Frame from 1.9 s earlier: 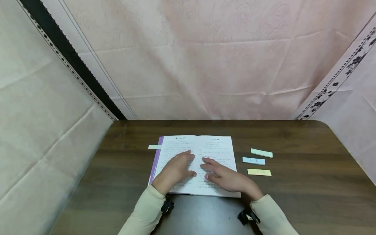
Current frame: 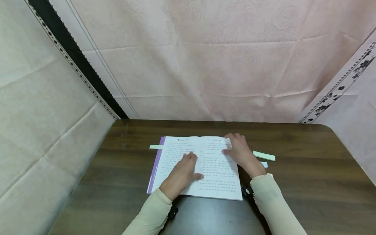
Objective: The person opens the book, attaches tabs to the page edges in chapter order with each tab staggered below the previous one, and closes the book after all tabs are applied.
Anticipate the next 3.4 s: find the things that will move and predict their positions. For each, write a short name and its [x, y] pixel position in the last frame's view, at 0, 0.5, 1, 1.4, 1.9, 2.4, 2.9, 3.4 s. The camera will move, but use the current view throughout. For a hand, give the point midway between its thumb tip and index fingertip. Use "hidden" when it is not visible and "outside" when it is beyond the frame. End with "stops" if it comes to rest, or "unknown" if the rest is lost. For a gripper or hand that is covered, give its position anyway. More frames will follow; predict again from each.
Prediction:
left hand: [198, 167] [202, 168] [189, 150] [176, 149] [162, 159] [161, 159] [194, 167] [194, 170]
right hand: [223, 143] [227, 145] [199, 171] [191, 182] [193, 182] [193, 182] [194, 181] [198, 180]

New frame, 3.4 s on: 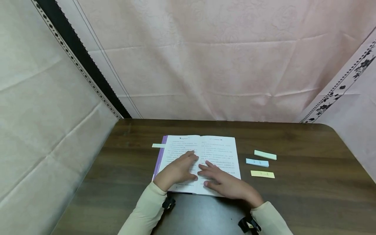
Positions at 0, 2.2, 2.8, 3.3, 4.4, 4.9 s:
left hand: [196, 169] [203, 166] [206, 157] [190, 145] [163, 156] [165, 151]
right hand: [199, 178] [222, 147] [211, 152] [196, 165] [194, 176] [194, 176]

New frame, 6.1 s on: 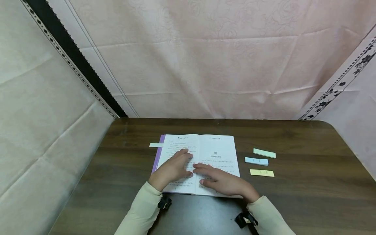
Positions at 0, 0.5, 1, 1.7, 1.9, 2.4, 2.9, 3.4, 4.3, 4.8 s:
blue sticky tab pad: [257, 161] [257, 161] [256, 161] [254, 160] [254, 160] [253, 159] [232, 160] [212, 173] [216, 174] [215, 174]
left hand: [191, 166] [199, 168] [202, 168] [202, 168] [202, 168] [202, 168] [202, 168] [200, 166] [205, 174] [204, 174]
right hand: [195, 176] [205, 171] [230, 158] [250, 160] [250, 161] [250, 161] [229, 162] [210, 175] [220, 177] [219, 174]

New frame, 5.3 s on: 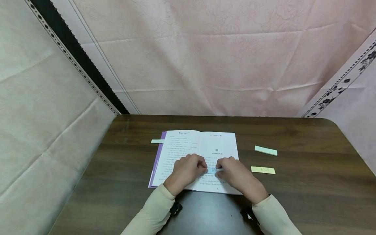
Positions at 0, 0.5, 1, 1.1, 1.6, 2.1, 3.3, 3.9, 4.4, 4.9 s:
right hand: [215, 174] [211, 172] [212, 171] [211, 171] [211, 172] [230, 155] [236, 149] [237, 153] [235, 153] [232, 155]

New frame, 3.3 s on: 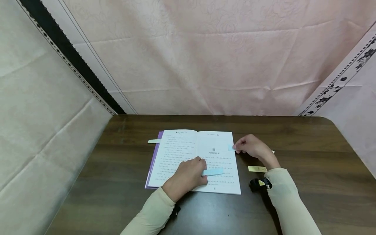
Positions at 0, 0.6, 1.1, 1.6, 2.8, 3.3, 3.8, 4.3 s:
blue sticky tab pad: [213, 172] [212, 171] [211, 171] [211, 173] [257, 163] [260, 162] [263, 164] [263, 164]
right hand: [233, 148] [234, 153] [232, 153] [229, 155] [252, 163] [255, 155] [225, 139] [220, 138]

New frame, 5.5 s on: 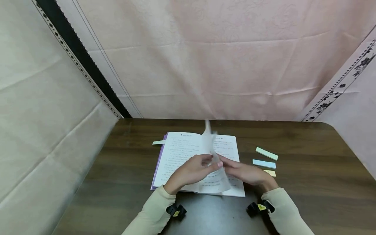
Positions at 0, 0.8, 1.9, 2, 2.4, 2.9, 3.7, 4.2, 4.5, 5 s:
single blue sticky tab: [214, 135] [159, 144] [159, 151] stops
left hand: [215, 158] [163, 165] [196, 162] [197, 162] [197, 164] [198, 163] [201, 162] unknown
right hand: [215, 161] [198, 178] [202, 175] [202, 175] [217, 157] [224, 144] [222, 140] [229, 144] [228, 152] [227, 145]

